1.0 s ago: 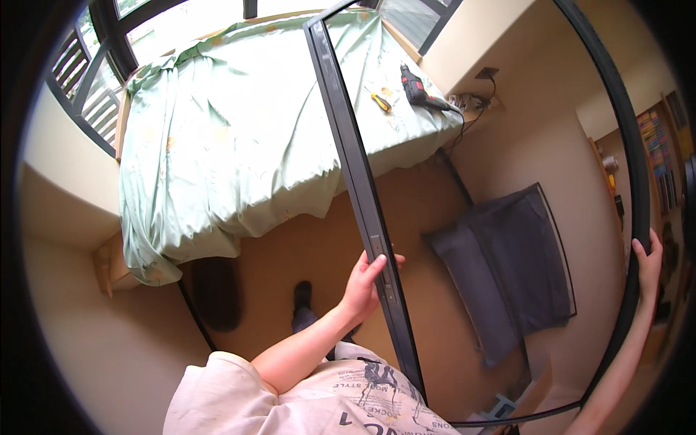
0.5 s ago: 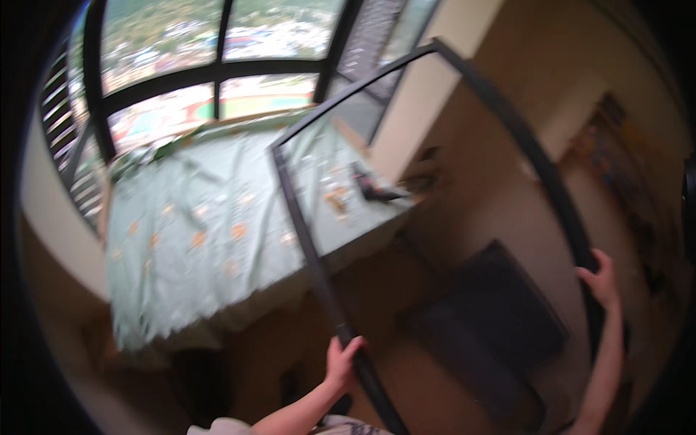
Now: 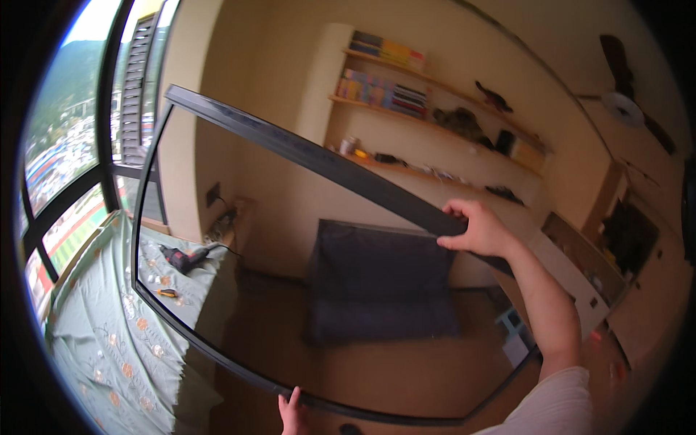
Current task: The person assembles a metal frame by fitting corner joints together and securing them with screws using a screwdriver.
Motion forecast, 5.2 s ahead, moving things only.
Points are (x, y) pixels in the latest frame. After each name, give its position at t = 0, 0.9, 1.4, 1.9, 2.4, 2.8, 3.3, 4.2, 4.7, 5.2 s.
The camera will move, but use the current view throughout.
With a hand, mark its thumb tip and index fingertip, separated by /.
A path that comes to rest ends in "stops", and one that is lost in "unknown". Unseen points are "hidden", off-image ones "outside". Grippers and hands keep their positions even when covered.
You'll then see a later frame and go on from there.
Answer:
large dark rectangular metal frame: (332, 288) (477, 355) (480, 381) (477, 403) (468, 405) (453, 398) (432, 407) (418, 414) stops
left hand: (298, 391)/(292, 388) (455, 358)/(456, 348) (450, 383)/(449, 377) (453, 405)/(451, 402) (443, 404)/(441, 401) (425, 386)/(424, 381) (404, 378)/(406, 372) outside (473, 332)/(481, 336) (367, 248)/(381, 260)
right hand: (442, 243)/(449, 219) (485, 348)/(486, 342) outside outside outside outside outside outside outside (385, 422)/(381, 425)

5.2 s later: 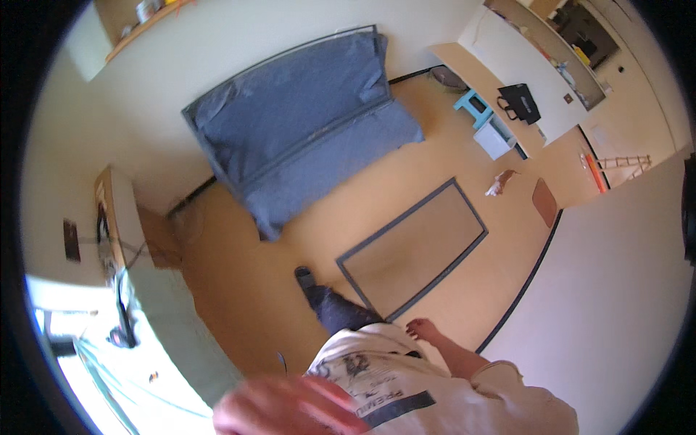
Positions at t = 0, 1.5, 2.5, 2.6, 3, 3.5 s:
smartphone: hidden outside outside outside (371, 10) (451, 38)
white charging cable: hidden outside outside outside (318, 23) (349, 31)
left hand: outside outside outside outside (325, 16)/outside (397, 49)/(394, 45)
right hand: (408, 325)/(405, 328) (291, 127)/(288, 130) (274, 9)/outside outside (350, 11)/(370, 10) (455, 44)/(437, 25)

